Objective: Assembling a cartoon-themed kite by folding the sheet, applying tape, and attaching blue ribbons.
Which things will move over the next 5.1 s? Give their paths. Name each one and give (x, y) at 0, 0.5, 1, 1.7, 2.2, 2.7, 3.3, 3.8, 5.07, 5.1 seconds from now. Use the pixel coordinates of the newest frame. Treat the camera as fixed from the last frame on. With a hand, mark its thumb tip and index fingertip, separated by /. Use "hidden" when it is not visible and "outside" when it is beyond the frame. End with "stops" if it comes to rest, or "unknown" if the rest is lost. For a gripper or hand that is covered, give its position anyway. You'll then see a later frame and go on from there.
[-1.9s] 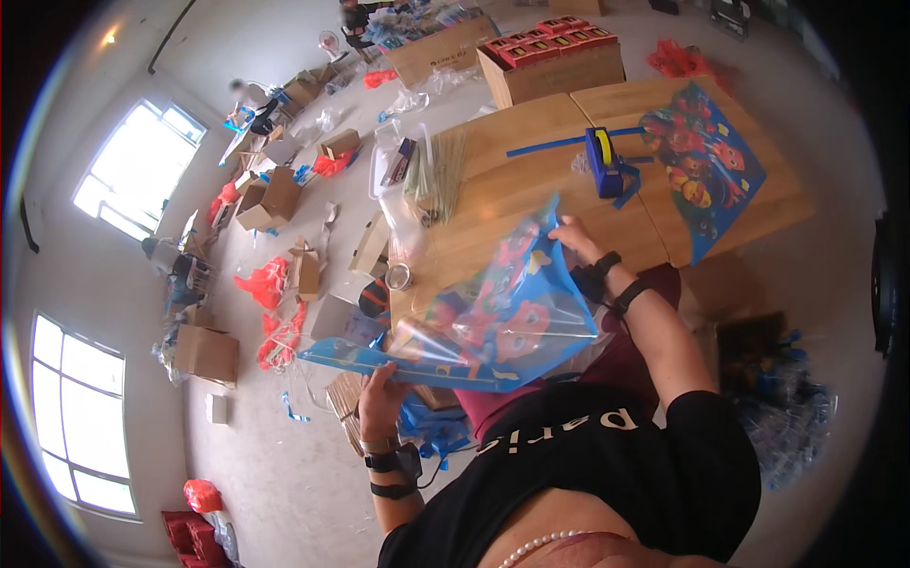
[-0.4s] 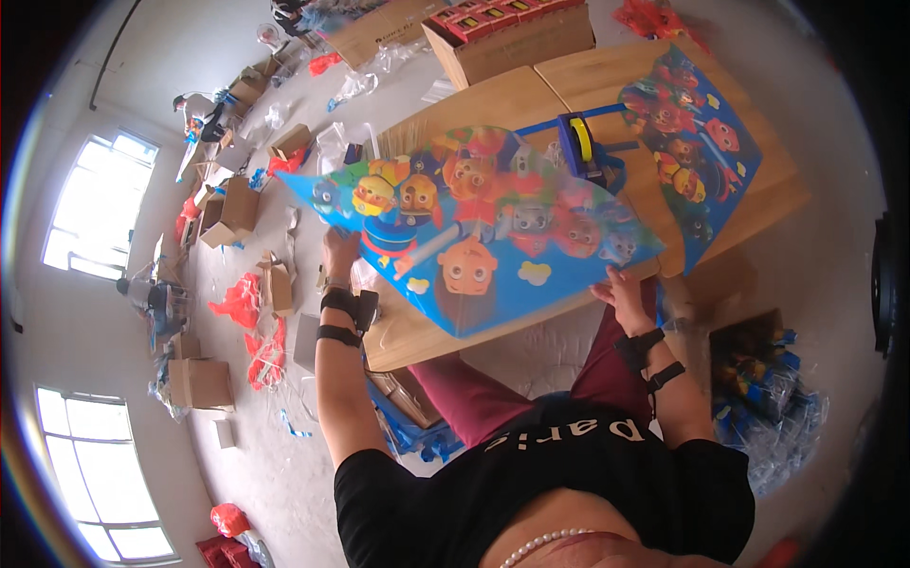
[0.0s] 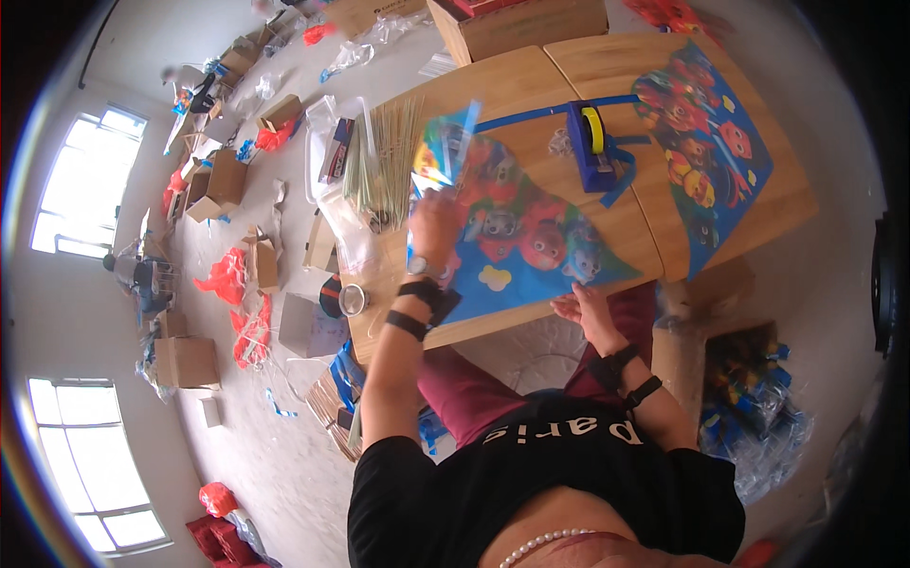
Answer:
thin pale kite rod: hidden hidden hidden (516, 262) (559, 315) (577, 289) (555, 276) (575, 285) (568, 287) (568, 288)
left hand: (452, 204)/(448, 194) (496, 233)/(488, 219) (412, 184)/(411, 181) (488, 281)/(486, 279) (539, 329)/(541, 325) (540, 299)/(539, 296) (543, 285)/(542, 281) (550, 292)/(550, 289) (546, 293)/(546, 284) (546, 292)/(545, 283)
right hand: (574, 282)/(569, 292) (540, 286)/(539, 266) (528, 295)/(526, 259) (548, 265)/(554, 245) (592, 294)/(586, 300) (625, 300)/(625, 293) (594, 313)/(588, 291) (633, 290)/(646, 271) (632, 297)/(626, 272) (632, 297)/(626, 272)

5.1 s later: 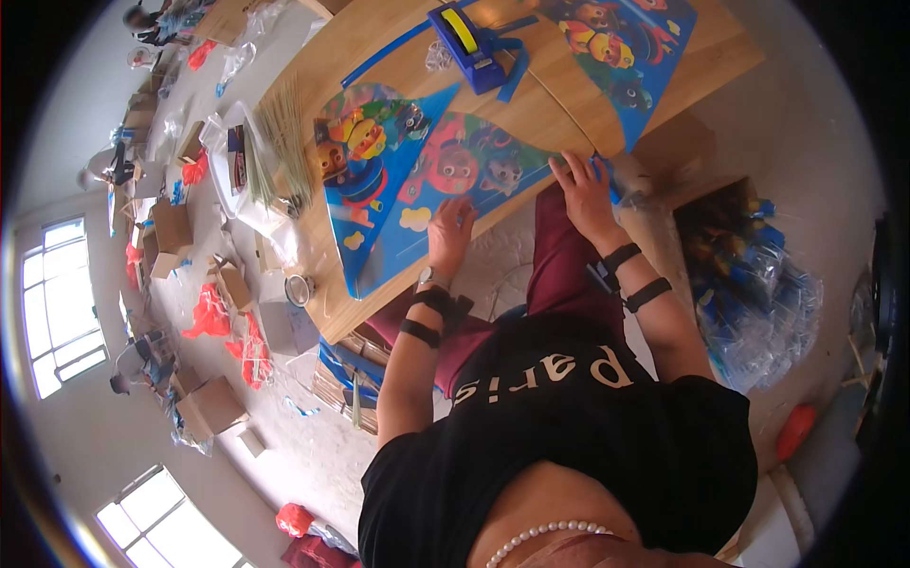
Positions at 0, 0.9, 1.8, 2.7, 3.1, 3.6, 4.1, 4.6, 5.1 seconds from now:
thin pale kite rod: (495, 199) (494, 198) (476, 211) stops
left hand: (473, 211)/(469, 202) (472, 218)/(470, 211) (436, 268)/(418, 247) (441, 268)/(421, 246) (430, 276)/(404, 257) (433, 277)/(408, 259) (432, 242)/(408, 223) (471, 81)/(483, 84) (480, 79)/(491, 79)
right hand: (571, 186)/(554, 162) (572, 188)/(555, 162) (578, 186)/(556, 159) (578, 178)/(567, 151) (580, 178)/(566, 151) (578, 181)/(563, 154) (551, 132)/(548, 107) (480, 59)/(486, 64) (512, 89)/(513, 96)

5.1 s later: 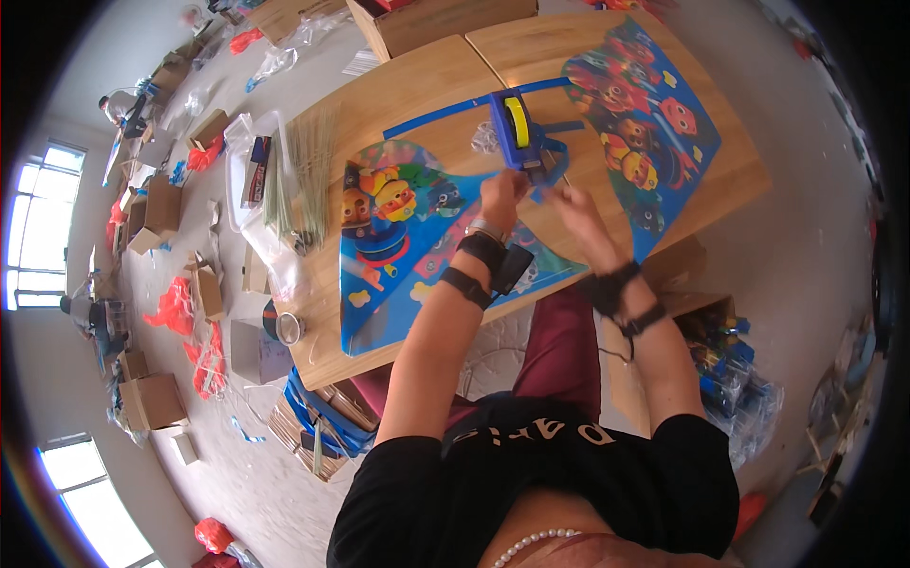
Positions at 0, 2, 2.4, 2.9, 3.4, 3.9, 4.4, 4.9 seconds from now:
long clear tape strip: (535, 185) (488, 320) (484, 311) (484, 304) stops
left hand: (514, 171)/(523, 173) (379, 341)/(379, 337) (382, 341)/(383, 340) (394, 336)/(388, 337) (390, 335)/(381, 339) (394, 333)/(384, 337) (397, 331)/(385, 335) (401, 330)/(386, 329)
right hand: (543, 191)/(542, 197) (583, 298)/(583, 298) (587, 271)/(586, 270) (580, 264)/(584, 257) (577, 260)/(581, 245) stops

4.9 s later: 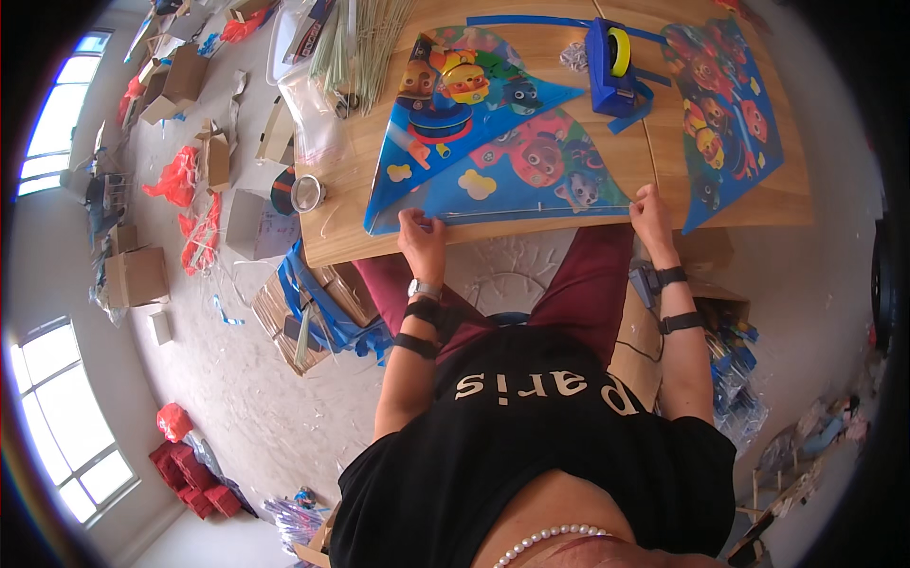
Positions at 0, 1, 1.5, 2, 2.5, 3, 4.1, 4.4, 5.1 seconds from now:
left hand: (437, 218)/(421, 213) (489, 247)/(484, 209) (488, 255)/(482, 212) (485, 254)/(481, 213) (484, 253)/(482, 213) (485, 254)/(485, 213) (475, 247)/(486, 222) (514, 239)/(525, 207) (514, 239)/(521, 206)
right hand: (634, 203)/(642, 193) (636, 203)/(642, 196) (633, 202)/(638, 197) (632, 202)/(638, 197) (631, 202)/(646, 199) (585, 213)/(579, 205) (628, 195)/(627, 185) (641, 101)/(641, 98) (629, 91)/(626, 94)

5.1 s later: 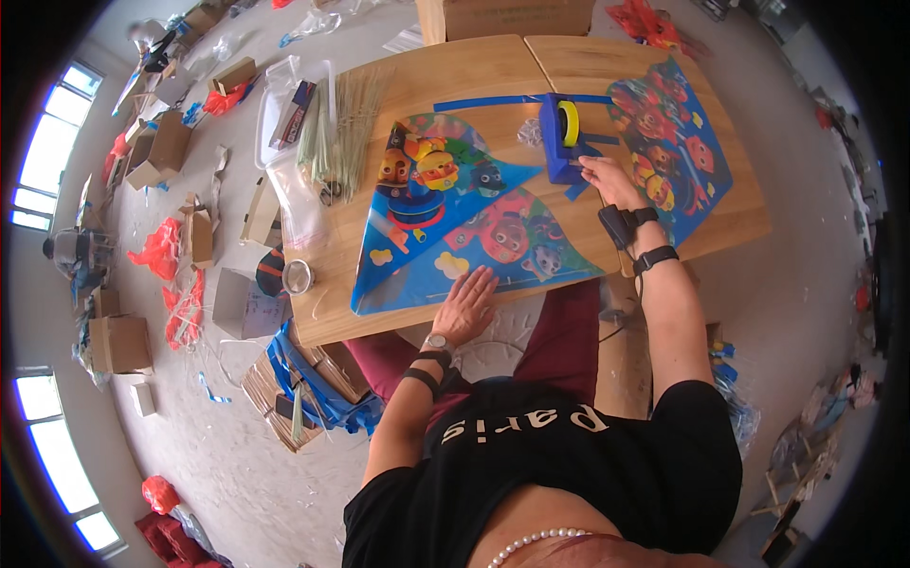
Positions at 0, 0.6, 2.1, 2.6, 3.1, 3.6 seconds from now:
left hand: (491, 310)/(495, 279) (489, 309)/(494, 278) (511, 318)/(519, 288) (513, 318)/(519, 289) (511, 316)/(516, 288) (476, 299)/(466, 272)
right hand: (583, 158)/(580, 161) (568, 209)/(572, 215) (528, 272)/(520, 280) (524, 271)/(531, 265) (518, 268)/(529, 265) (578, 158)/(579, 161)

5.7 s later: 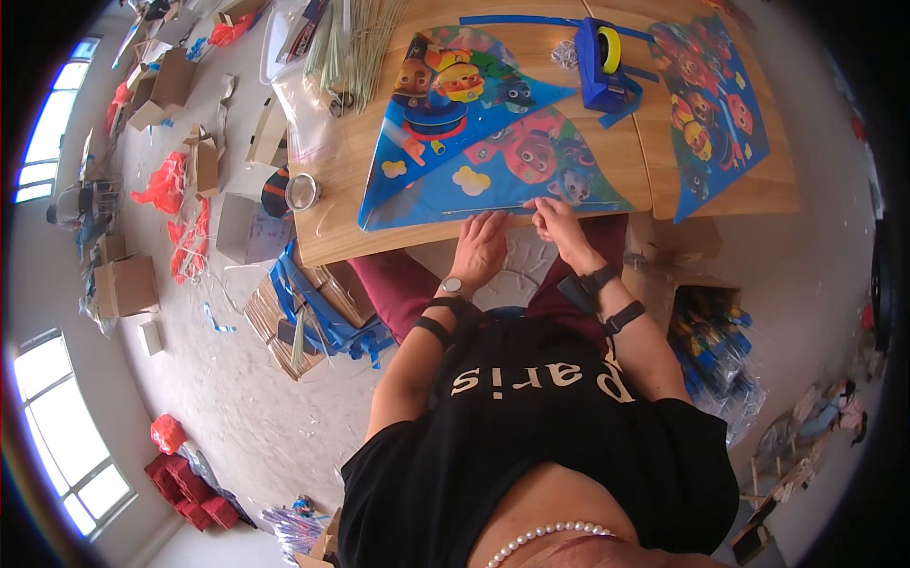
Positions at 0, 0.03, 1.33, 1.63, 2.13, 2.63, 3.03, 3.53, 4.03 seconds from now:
blue cartoon kite sheet: (471, 145) (471, 145) (471, 145) (474, 144) (459, 128) (458, 79) (477, 133) (497, 121) (514, 110)
right hand: (537, 200)/(525, 208) (537, 200)/(525, 208) (521, 198)/(534, 192) (535, 203)/(545, 191) (564, 223)/(567, 210) (710, 163)/(709, 154) (693, 87)/(690, 72) (684, 43)/(673, 30) (660, 17)/(655, 13)

